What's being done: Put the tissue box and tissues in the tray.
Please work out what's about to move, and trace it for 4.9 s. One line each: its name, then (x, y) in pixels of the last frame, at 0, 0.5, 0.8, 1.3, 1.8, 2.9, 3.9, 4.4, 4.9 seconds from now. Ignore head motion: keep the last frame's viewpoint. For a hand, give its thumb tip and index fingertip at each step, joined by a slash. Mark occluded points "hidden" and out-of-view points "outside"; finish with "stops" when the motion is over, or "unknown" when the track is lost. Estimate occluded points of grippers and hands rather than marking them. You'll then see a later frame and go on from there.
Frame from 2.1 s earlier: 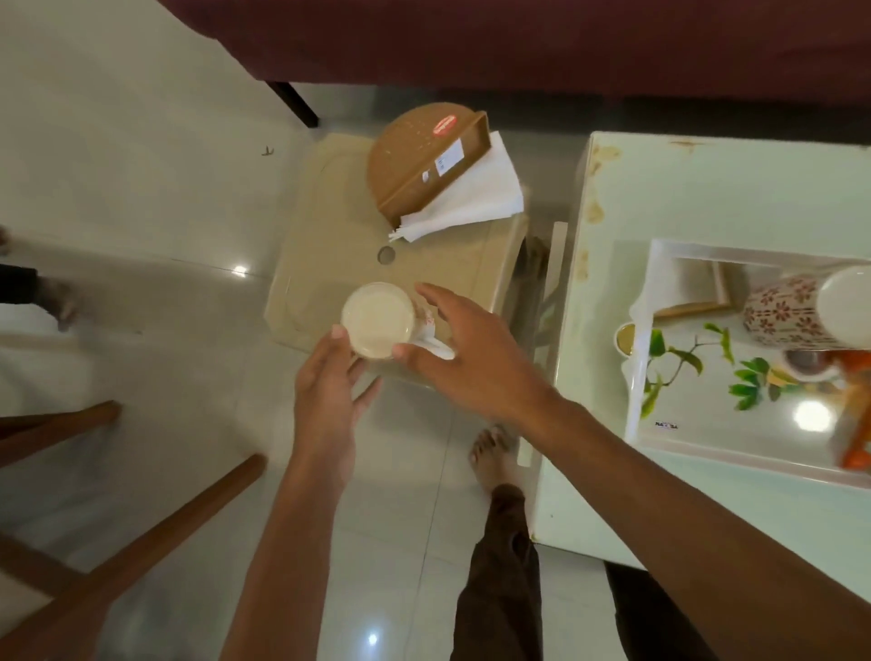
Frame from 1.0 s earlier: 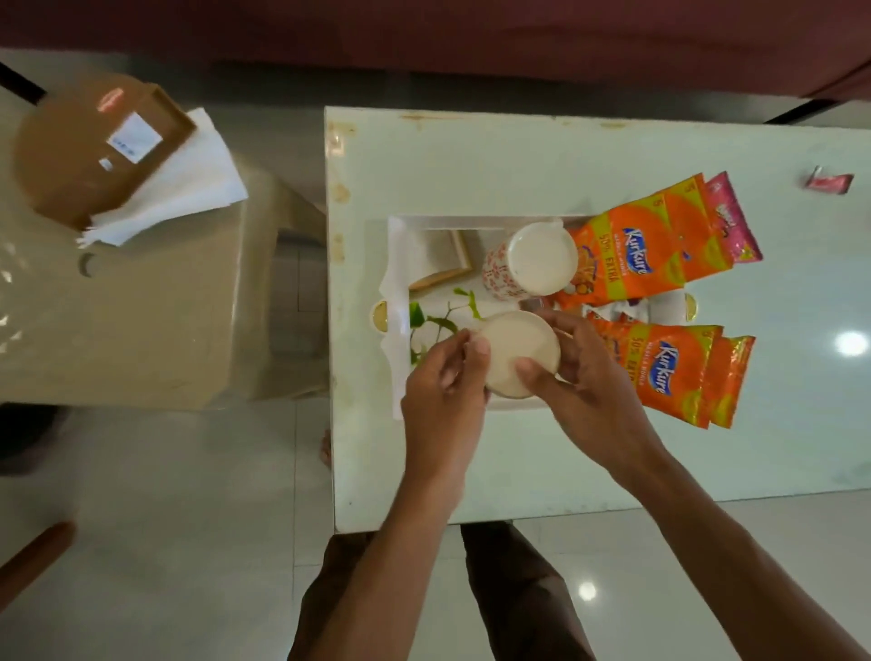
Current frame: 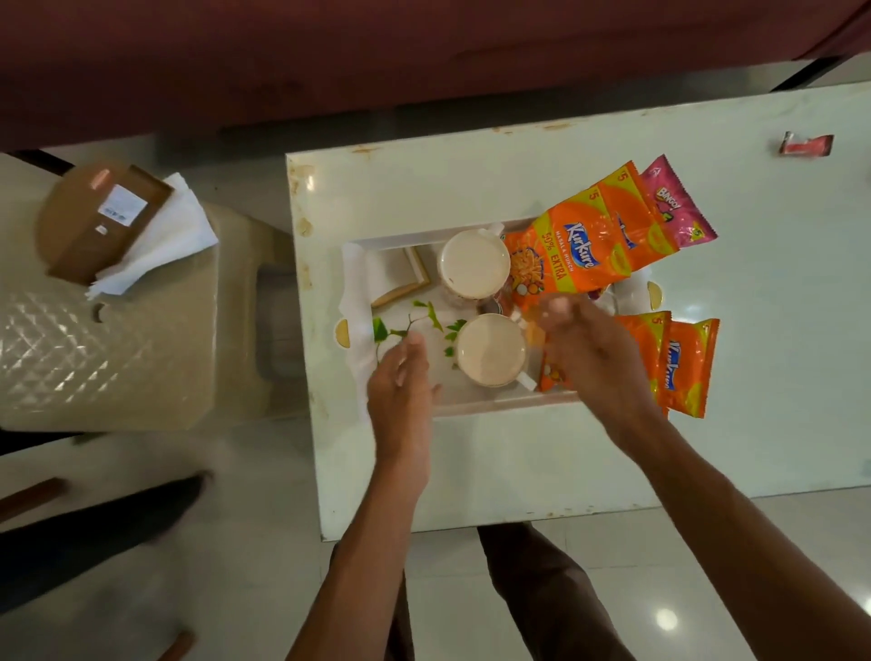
brown tissue holder: (101, 221) (101, 221) (101, 221) (110, 211) (208, 216) (381, 335) (405, 327) stops
white tissues: (166, 238) (166, 238) (166, 238) (166, 238) (166, 238) (166, 238) (166, 238) (142, 234) (158, 250)
left hand: (416, 338)/(419, 335) (1, 309)/(23, 298) outside (57, 209)/(56, 213) (192, 275)/(187, 278) (306, 305)/(362, 298) (234, 276)/(270, 272) (67, 264)/(73, 257) (115, 264)/(112, 274)
right hand: (550, 304)/(535, 301) (382, 214)/(354, 230) (136, 228)/(136, 236) (90, 248)/(102, 256) (104, 197)/(227, 174) (406, 274)/(351, 295) (338, 242)/(355, 278) (164, 216)/(200, 209) (155, 232)/(174, 230)

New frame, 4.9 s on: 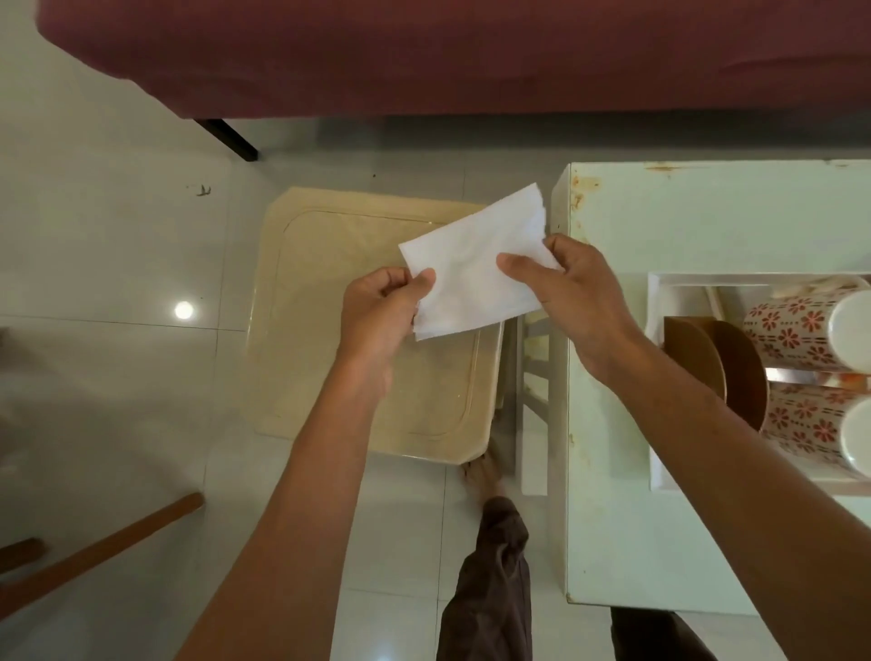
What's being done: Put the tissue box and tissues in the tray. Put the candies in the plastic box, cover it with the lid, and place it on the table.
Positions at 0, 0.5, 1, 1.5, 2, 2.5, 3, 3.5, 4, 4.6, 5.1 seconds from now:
white mug with red flowers: (826, 428) (826, 428) (826, 428) (826, 428) (826, 428) (826, 428) (826, 428) (826, 428) (810, 423) (841, 422) outside
brown tissue holder: (719, 365) (719, 365) (719, 365) (719, 365) (719, 365) (719, 365) (719, 365) (719, 365) (741, 394) (753, 397) (855, 409)
white tissues: (479, 264) (668, 332) (738, 378) (755, 390) (749, 403) (747, 395) (747, 395) (747, 395) (743, 392) (757, 394) outside
white serving tray: (810, 382) (810, 382) (810, 382) (810, 382) (810, 382) (810, 382) (810, 382) (810, 382) (819, 384) (845, 388) outside
left hand: (431, 275)/(429, 286) (626, 341)/(616, 315) (748, 368)/(715, 331) (772, 336)/(741, 314) (769, 314)/(741, 330) (738, 302)/(733, 309) (685, 425)/(690, 408) (635, 370)/(627, 353) (634, 367)/(625, 350) (659, 365)/(657, 352) (748, 372)/(749, 359)
right hand: (507, 248)/(514, 246) (734, 337)/(742, 290) (702, 467)/(753, 381) (755, 446)/(784, 407) (729, 440)/(755, 416) (831, 465)/(843, 443) outside outside outside outside outside

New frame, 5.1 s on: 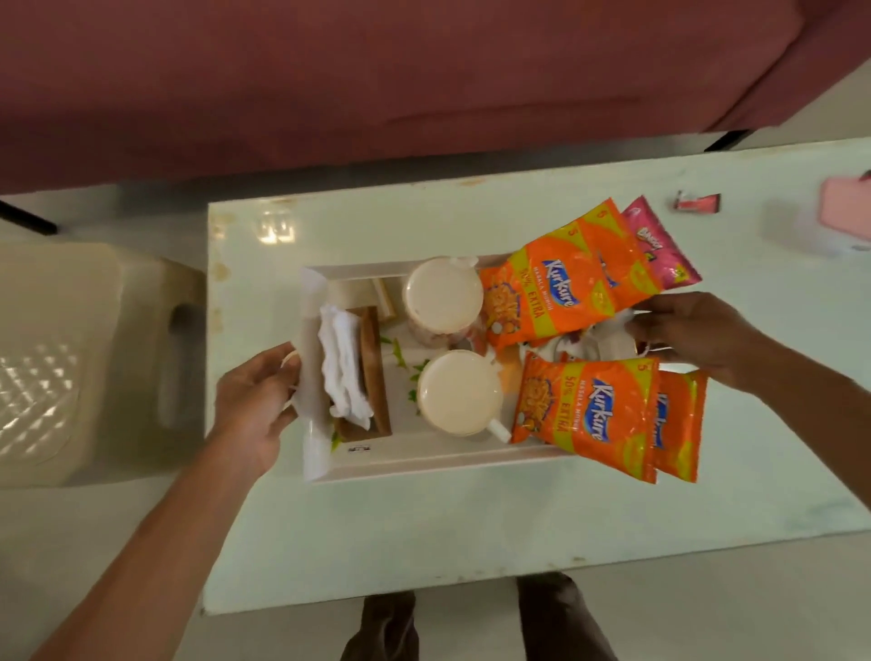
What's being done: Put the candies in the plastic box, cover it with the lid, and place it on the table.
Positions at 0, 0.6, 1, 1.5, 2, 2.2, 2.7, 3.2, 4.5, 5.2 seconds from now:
white mug with red flowers: (460, 391) (602, 374) (613, 379) (611, 385) (606, 384) (605, 382) (617, 380) stops
brown tissue holder: (363, 373) (495, 353) (511, 359) (515, 364) (515, 363) (517, 363) (528, 362) stops
white tissues: (343, 367) (495, 343) (512, 351) (515, 356) (512, 356) (513, 357) stops
white serving tray: (465, 361) (599, 346) (610, 351) (612, 357) (608, 356) stops
clear plastic box: (841, 222) (841, 222) (841, 222) (841, 222) (841, 222) (841, 222) (841, 222) (841, 222) (865, 361) (828, 397)
pink lid: (848, 206) (848, 206) (848, 206) (848, 206) (848, 206) (848, 206) (848, 206) (848, 206) outside outside
left hand: (297, 355)/(296, 344) (430, 333)/(431, 322) (451, 342)/(448, 329) (457, 349)/(454, 336) (454, 350)/(453, 338) (457, 350)/(454, 340) (456, 496)/(469, 500) outside/(818, 361) outside outside
right hand: (628, 331)/(620, 316) (761, 312)/(750, 301) (760, 319)/(749, 307) (754, 328)/(744, 315) (754, 324)/(744, 312) (754, 322)/(746, 312) outside outside outside outside

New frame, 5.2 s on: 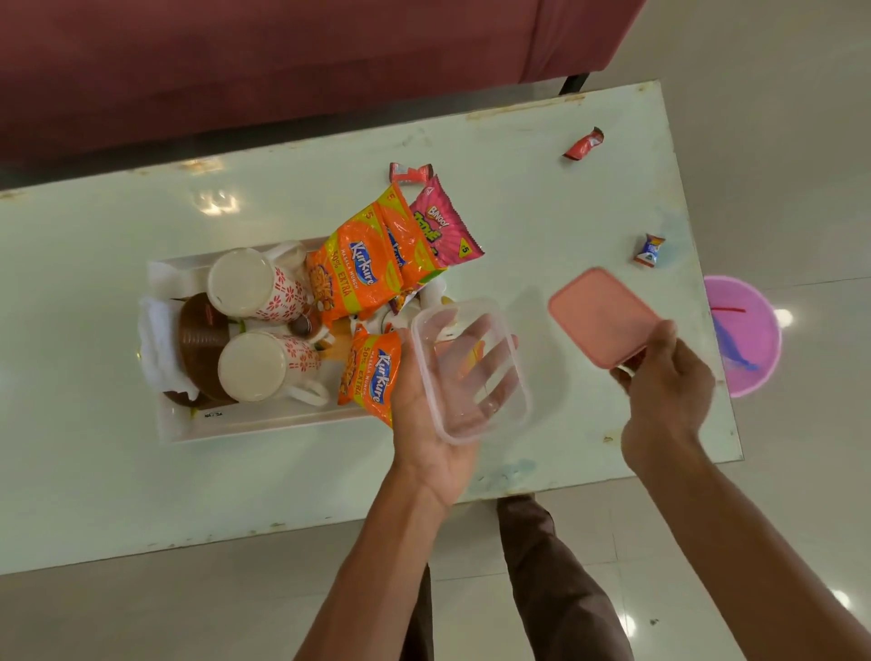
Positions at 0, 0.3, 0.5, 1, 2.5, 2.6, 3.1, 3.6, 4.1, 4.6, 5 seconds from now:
clear plastic box: (470, 369) (475, 368) (485, 359) (514, 345) (517, 347) (511, 344) (487, 346) (481, 366) (447, 368) (314, 414) (293, 411)
pink lid: (604, 318) (582, 330) stops
blue wrapped candy: (649, 249) (649, 249) (649, 249) (654, 256) (507, 310) (500, 311) (477, 320) (465, 342) (409, 338) (243, 364) (219, 374)
red wrapped candy: (584, 143) (584, 143) (584, 143) (584, 143) (587, 159) (592, 170) (509, 298) (469, 382) (416, 372) (247, 404) (225, 409)
red wrapped candy: (411, 173) (411, 173) (411, 173) (411, 173) (411, 173) (411, 173) (411, 173) (411, 173) (411, 173) (410, 173) (402, 136)
left hand: (432, 324)/(465, 310) (445, 317)/(482, 304) (456, 301)/(500, 289) (482, 289)/(523, 285) (467, 302)/(510, 285) (463, 301)/(503, 285) (438, 302)/(474, 292) (419, 328)/(460, 316) (361, 322)/(417, 310) (184, 352)/(273, 333) (159, 362)/(250, 344)
right hand: (676, 322)/(632, 339) (643, 339)/(601, 370) (681, 302)/(664, 333) (653, 259)/(648, 245) (597, 169)/(587, 160) (598, 171)/(595, 170) (532, 299)/(520, 291) (454, 389)/(470, 370) (452, 181)/(457, 195) (407, 169)/(413, 153) (382, 130)/(399, 123)

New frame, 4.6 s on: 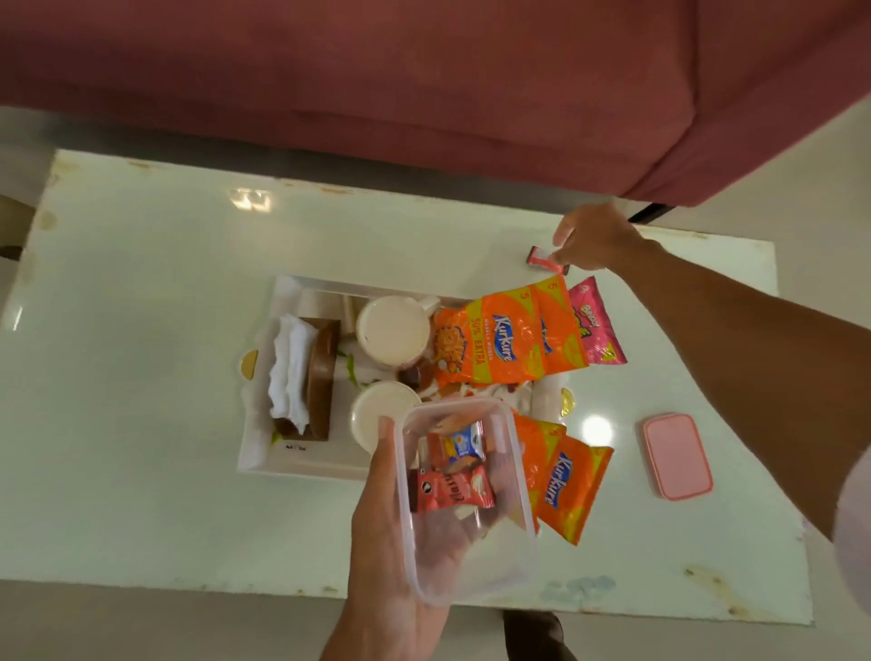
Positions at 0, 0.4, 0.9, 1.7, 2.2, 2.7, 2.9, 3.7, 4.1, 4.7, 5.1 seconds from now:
clear plastic box: (464, 497) (410, 483) (493, 465) (678, 522) (694, 523) (684, 520) (674, 512) (650, 535) (660, 533) (713, 508) (752, 454)
pink lid: (676, 455) (676, 455) (676, 455) (676, 455) (709, 445) (783, 547) (738, 535) (651, 533) (661, 531) (712, 505) (756, 453)
blue wrapped candy: (457, 444) (404, 440) (488, 427) (672, 489) (680, 489) hidden hidden hidden hidden hidden hidden
red wrapped candy: (453, 489) (401, 480) (476, 464) (669, 525) (687, 525) hidden hidden hidden hidden hidden hidden
red wrapped candy: (547, 260) (555, 228) (528, 506) (666, 562) (691, 557) hidden hidden hidden hidden hidden hidden
left hand: (409, 419)/(482, 414) (368, 419)/(421, 408) (439, 409)/(489, 398) (648, 473)/(659, 452) (652, 472)/(666, 447) (608, 480)/(657, 465) (608, 475)/(641, 439) (621, 450)/(628, 452) (615, 458)/(626, 467) (726, 515)/(674, 435) (742, 407)/(678, 355)
right hand: (553, 259)/(559, 245) (545, 220)/(559, 217) (522, 538)/(546, 510) (732, 477)/(745, 451) (685, 442)/(716, 404) (786, 624)/(853, 587) (741, 617)/(784, 551) (719, 538)/(675, 480) (743, 510)/(679, 487) (785, 546)/(708, 520) (807, 492)/(783, 464)

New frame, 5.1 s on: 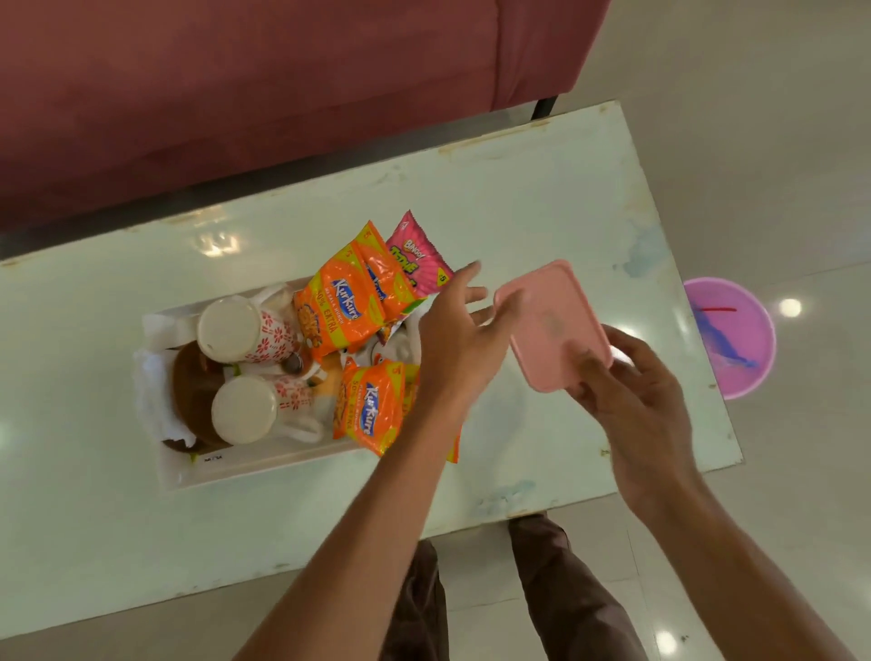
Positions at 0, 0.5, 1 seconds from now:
clear plastic box: (548, 328) (524, 320) (512, 321)
pink lid: (553, 326) (526, 318) (514, 318)
left hand: (524, 288)/(478, 259) (475, 292)/(507, 307) (460, 296)/(499, 309)
right hand: (576, 348)/(588, 327) (551, 346)/(539, 320) (544, 346)/(540, 311)

